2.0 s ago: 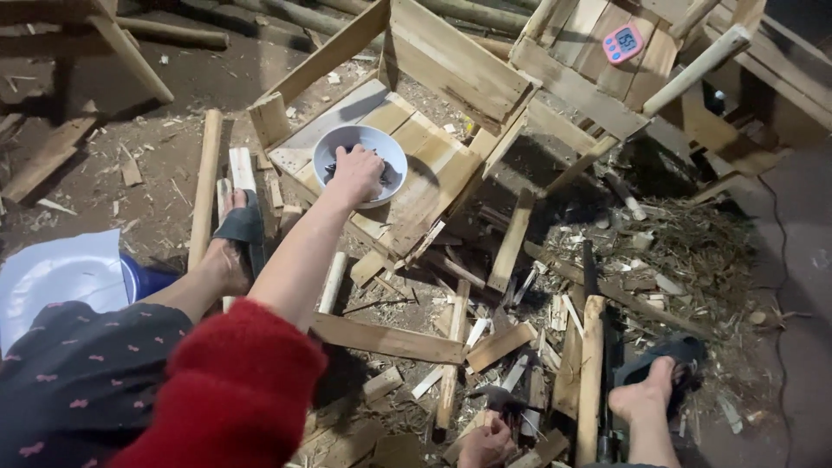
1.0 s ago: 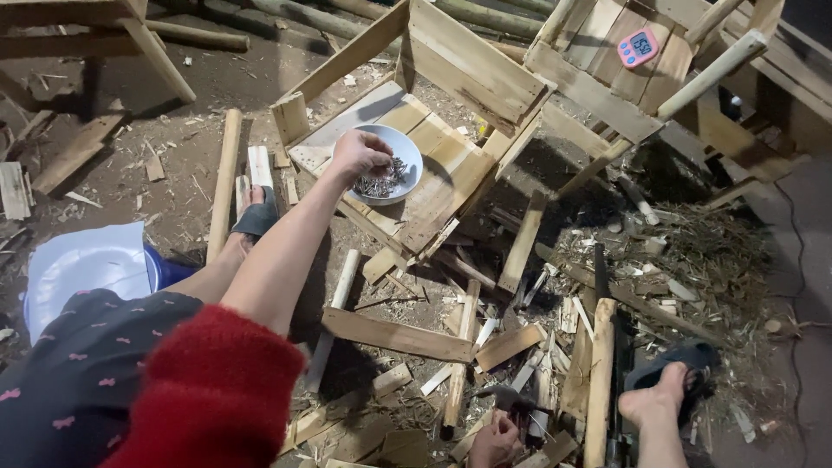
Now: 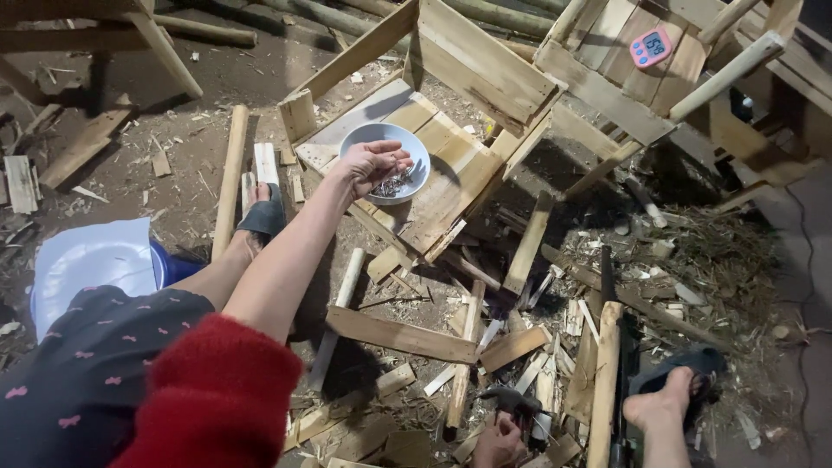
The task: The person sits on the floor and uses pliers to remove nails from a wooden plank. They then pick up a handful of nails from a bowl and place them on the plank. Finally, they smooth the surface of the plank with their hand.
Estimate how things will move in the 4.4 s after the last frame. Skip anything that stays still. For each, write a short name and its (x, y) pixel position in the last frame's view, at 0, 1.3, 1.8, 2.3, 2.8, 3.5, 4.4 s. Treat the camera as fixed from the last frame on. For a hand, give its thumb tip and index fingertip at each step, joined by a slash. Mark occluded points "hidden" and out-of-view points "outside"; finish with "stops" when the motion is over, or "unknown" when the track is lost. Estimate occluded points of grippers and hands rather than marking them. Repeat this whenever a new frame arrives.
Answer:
left hand: (391, 163)/(398, 146) (401, 151)/(402, 150) (399, 147)/(404, 148) (384, 178)/(376, 150) (384, 174)/(387, 148) (388, 168)/(390, 150) (382, 146)/(390, 142)

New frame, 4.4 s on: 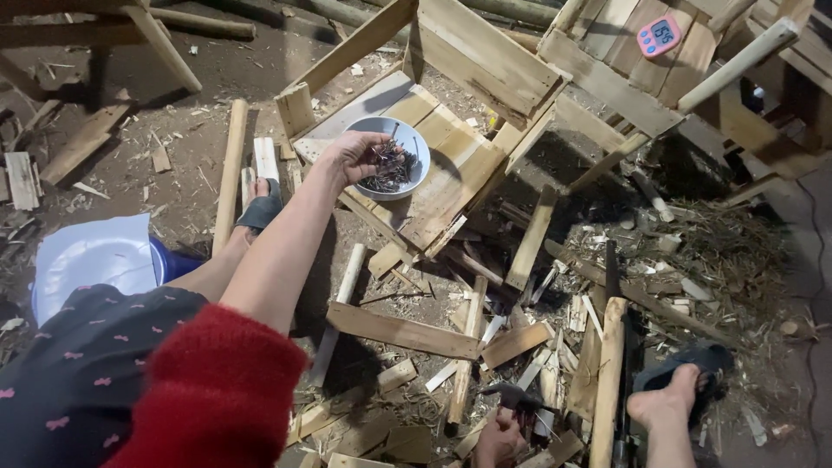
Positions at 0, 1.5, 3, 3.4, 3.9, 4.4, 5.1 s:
handful of nails: (383, 153) (384, 153) (458, 387) (480, 391) hidden hidden hidden
left hand: (379, 144)/(388, 140) (382, 138)/(390, 136) (454, 384)/(460, 384) (391, 333)/(391, 327) (337, 312)/(335, 306) (339, 312)/(335, 304) (353, 336)/(331, 310)
right hand: (686, 362)/(662, 355) (688, 363)/(663, 356) (697, 355)/(673, 365) (704, 358)/(675, 375) (701, 357)/(672, 370) (700, 359)/(670, 366) (699, 363)/(665, 360)

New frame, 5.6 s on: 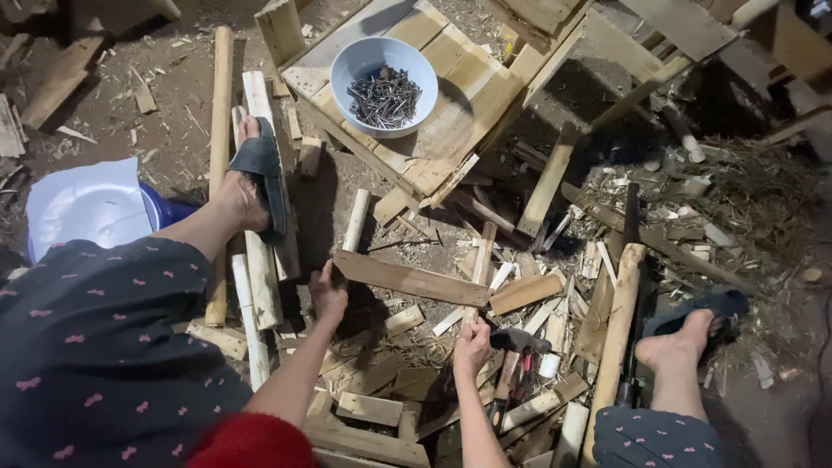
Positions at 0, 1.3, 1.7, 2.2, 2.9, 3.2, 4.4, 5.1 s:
pale round wooden stick: (348, 247) (346, 251) (345, 256) (340, 251) (346, 256) (351, 270) stops
handful of nails: (473, 330) (490, 343) (491, 350) (484, 345) (490, 359) (491, 353) (465, 335) hidden
left hand: (339, 284)/(333, 260) (339, 297)/(321, 279) (314, 321)/(304, 313) (321, 312)/(304, 302) (326, 313)/(311, 304) (389, 315)/(390, 302) (459, 338)/(462, 328) (472, 309)/(478, 304)
right hand: (711, 307)/(669, 306) (711, 307)/(667, 307) (708, 311)/(677, 304) (702, 313)/(677, 307) (671, 325)/(673, 323) (475, 348)/(485, 339) (464, 336)/(468, 334) (505, 382)/(506, 389)

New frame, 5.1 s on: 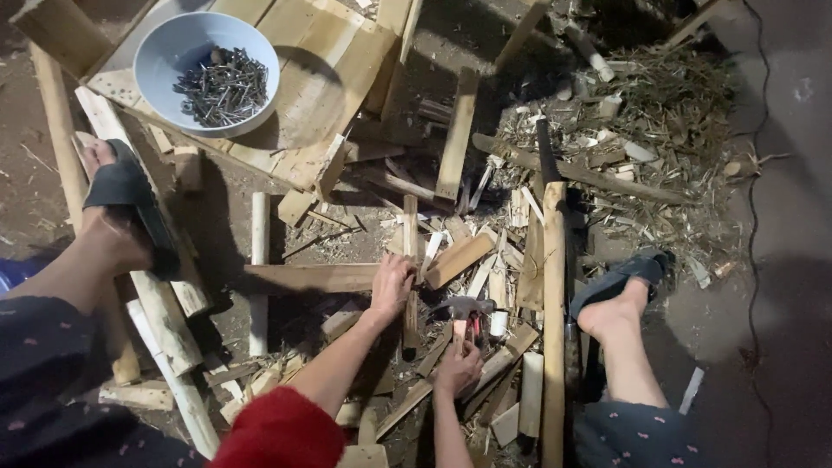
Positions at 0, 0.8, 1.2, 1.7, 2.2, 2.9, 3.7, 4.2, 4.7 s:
flat wooden plank: (328, 278) (328, 280) (336, 274) (336, 274) (353, 267) (343, 293) (350, 306) (348, 285) (348, 285)
tan wooden stick: (411, 273) (411, 273) (411, 273) (411, 273) (411, 273) (411, 273) (411, 273) (404, 266) (375, 272)
left hand: (407, 278)/(411, 272) (406, 280)/(409, 274) (401, 311)/(407, 300) (355, 286)/(362, 244) (350, 289)/(347, 281) (354, 308)/(351, 313) (359, 309)/(355, 304) (326, 274)/(324, 275) (355, 311)/(353, 312)
right hand: (458, 340)/(461, 346) (451, 344)/(465, 348) (428, 319)/(428, 316) (432, 317)/(433, 319) (440, 317)/(438, 316) (386, 236)/(385, 239) (441, 333)/(445, 333) (387, 333)/(394, 324) (490, 310)/(491, 304)

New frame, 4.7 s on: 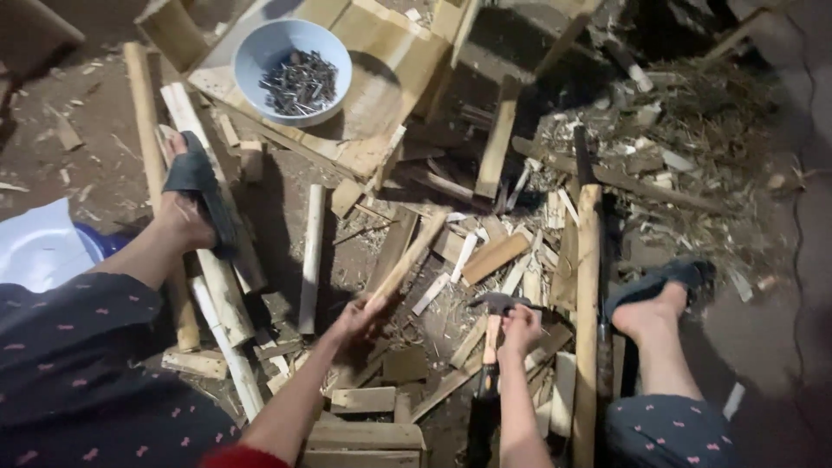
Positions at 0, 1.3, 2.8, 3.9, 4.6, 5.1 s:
tan wooden stick: (404, 266) (436, 262) (390, 244) (338, 272) stops
claw hammer: (491, 337) (491, 337) (443, 305) (444, 331) stops
piece of sandpaper: (404, 364) (404, 364) (404, 364) (419, 332) (392, 314) (472, 280)
left hand: (384, 301)/(382, 304) (304, 314)/(297, 318) (337, 272)/(338, 269) (360, 366)/(345, 356) (385, 299)/(386, 308) (394, 286)/(386, 273)
right hand: (514, 308)/(514, 303) (515, 342)/(515, 348) (451, 336)/(460, 330) (433, 320)/(434, 323) (388, 338)/(398, 299) (478, 276)/(482, 281)

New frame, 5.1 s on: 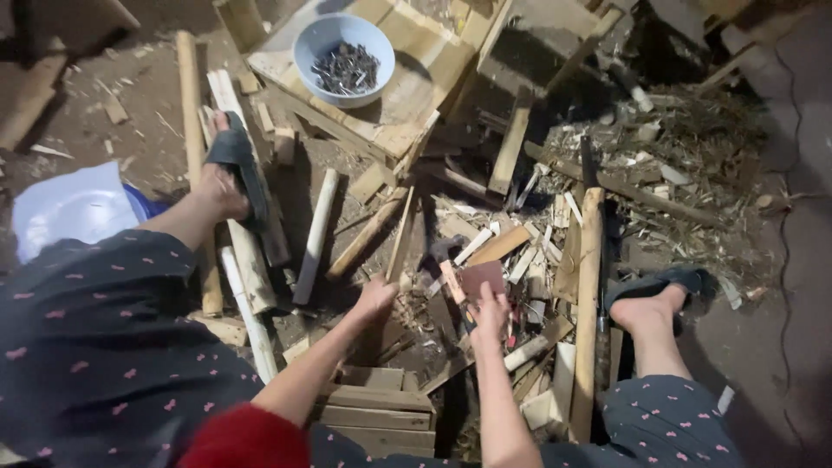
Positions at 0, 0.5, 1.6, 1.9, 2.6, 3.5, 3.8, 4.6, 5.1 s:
flat wooden plank: (398, 254) (500, 305) (662, 209) (725, 213) hidden outside (788, 241) (672, 246) (637, 242)
piece of sandpaper: (482, 279) (521, 205) (541, 191) (597, 167) (536, 227) (611, 179) (599, 187) (527, 194) (558, 188)
left hand: (404, 288)/(395, 276) (448, 239)/(470, 262) (472, 263)/(493, 247) (472, 280)/(490, 259) (485, 293)/(506, 272) (485, 305)/(498, 286) (482, 306)/(492, 295) (463, 318)/(498, 295) (441, 323)/(484, 273)
right hand: (486, 281)/(488, 287) (537, 233)/(518, 194) (568, 201)/(535, 184) (590, 177)/(571, 149) (555, 245)/(540, 214) (603, 196)/(591, 176) (596, 221)/(575, 183) (565, 215)/(533, 194) (589, 213)/(563, 183)

